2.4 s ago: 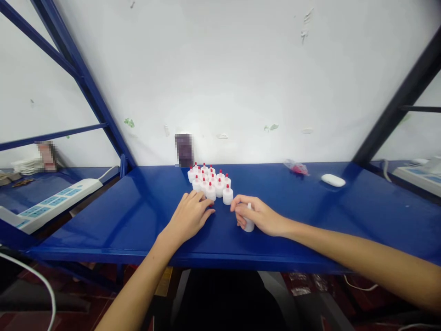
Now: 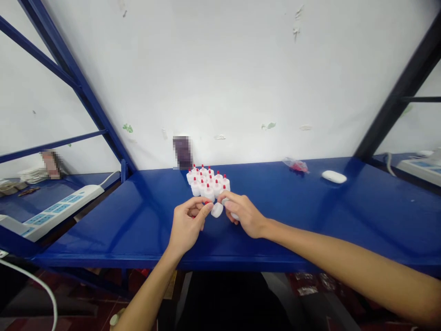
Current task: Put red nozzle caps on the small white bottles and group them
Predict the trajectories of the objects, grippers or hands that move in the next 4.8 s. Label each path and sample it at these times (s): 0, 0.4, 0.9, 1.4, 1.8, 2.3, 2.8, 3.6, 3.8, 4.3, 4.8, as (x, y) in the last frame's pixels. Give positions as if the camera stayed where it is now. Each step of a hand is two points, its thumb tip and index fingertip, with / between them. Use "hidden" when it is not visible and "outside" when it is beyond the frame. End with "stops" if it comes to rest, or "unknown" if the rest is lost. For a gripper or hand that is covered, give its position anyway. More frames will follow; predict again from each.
stack of white nozzle tops: (233, 212) (235, 211) (227, 223) (232, 220) (234, 223) hidden hidden (236, 210) (235, 212) (230, 216) (225, 221)
small white bottle top with red cap: hidden hidden hidden hidden hidden hidden hidden (210, 199) (209, 200) (217, 191) hidden
red nozzle cap: hidden hidden hidden (207, 209) (226, 211) (220, 219) (212, 207) (202, 192) (205, 195) hidden hidden
left hand: (212, 206)/(212, 206) (199, 200)/(200, 207) (201, 209)/(201, 207) (208, 213)/(210, 211) (226, 215)/(227, 212) (217, 222)/(223, 221) (219, 227)/(226, 225) (207, 197)/(206, 196) (208, 196)/(209, 196) (213, 198)/(216, 187) (207, 204)/(207, 203)
right hand: (220, 206)/(216, 210) (229, 201)/(223, 204) (216, 220)/(214, 225) (221, 207)/(226, 226) (227, 206)/(232, 232) (218, 225)/(225, 227) (216, 224)/(228, 233) (226, 194)/(220, 200) (224, 197)/(220, 202) (224, 199)/(221, 204) (224, 222)/(216, 228)

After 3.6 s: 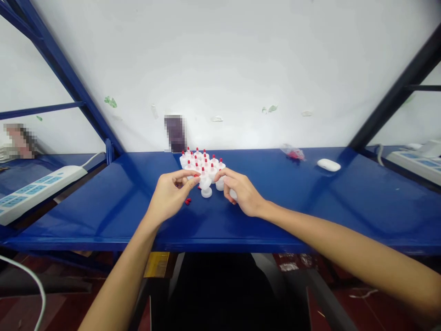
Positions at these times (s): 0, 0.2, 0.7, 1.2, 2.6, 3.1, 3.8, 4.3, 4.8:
stack of white nozzle tops: (233, 194) (232, 195) (226, 200) (221, 205) hidden hidden (231, 194) (232, 190) (228, 192)
small white bottle top with red cap: (205, 182) (204, 184) (212, 175) hidden hidden hidden hidden hidden hidden
left hand: (202, 180)/(201, 179) (204, 180)/(204, 180) (208, 182)/(211, 171) (201, 188)/(201, 188) (216, 203)/(217, 202) (220, 205)/(223, 201) (199, 175)/(199, 173) (196, 179)/(197, 174) (196, 201)/(192, 194)
right hand: (223, 177)/(216, 184) (220, 180)/(216, 185) (220, 182)/(216, 188) (219, 205)/(211, 211) (222, 196)/(219, 198) (218, 200)/(222, 204) (222, 179)/(218, 183) (217, 188)/(225, 195) (227, 190)/(221, 198)

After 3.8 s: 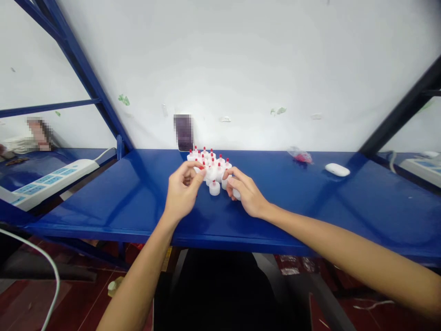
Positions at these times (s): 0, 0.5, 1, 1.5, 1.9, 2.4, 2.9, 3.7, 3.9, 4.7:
stack of white nozzle tops: (236, 193) (238, 189) (233, 192) (228, 203) (234, 206) hidden hidden (235, 204) (236, 207) (239, 202)
red nozzle cap: hidden (195, 195) (195, 195) (205, 196) (218, 197) hidden hidden (216, 193) stops
left hand: (206, 174)/(205, 171) (203, 177)/(203, 173) (201, 198)/(197, 192) (207, 196)/(206, 196) (222, 202)/(221, 194) (223, 204)/(226, 205) (226, 204)/(228, 204) (211, 191)/(222, 188) (227, 201)/(234, 197) (227, 193)/(230, 191)
right hand: (228, 178)/(224, 182) (223, 187)/(231, 195) (232, 189)/(226, 197) (223, 201)/(216, 209) (226, 198)/(232, 209) (220, 205)/(229, 206) (219, 202)/(214, 189) (225, 193)/(224, 199) (227, 197)/(226, 203) (228, 197)/(222, 185)

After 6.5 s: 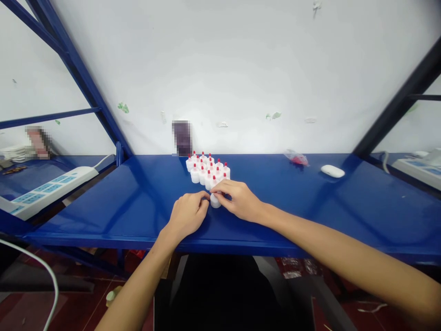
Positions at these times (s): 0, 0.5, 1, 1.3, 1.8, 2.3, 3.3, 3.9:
small white bottle top with red cap: (216, 200) (225, 194) (224, 193) (221, 189) (205, 190) hidden hidden hidden
red nozzle cap: (215, 194) (224, 186) (224, 186) (220, 183) (205, 181) hidden hidden hidden
group of red-capped white bottles: (208, 171) (208, 171) (208, 174) (208, 174) (204, 171) (201, 163) (201, 161) (205, 164)
left hand: (205, 200)/(211, 201) (208, 198)/(211, 203) (208, 196)/(210, 202) (177, 147)/(185, 151) (187, 147)/(193, 152) (207, 184)/(214, 168) (208, 181)/(216, 178) (242, 189)/(243, 198)
right hand: (217, 194)/(211, 197) (227, 189)/(222, 182) (227, 200)/(226, 164) (220, 199)/(221, 160) (210, 192)/(210, 158) (233, 161)/(233, 162) (218, 177)/(217, 177) (234, 175)/(237, 179)

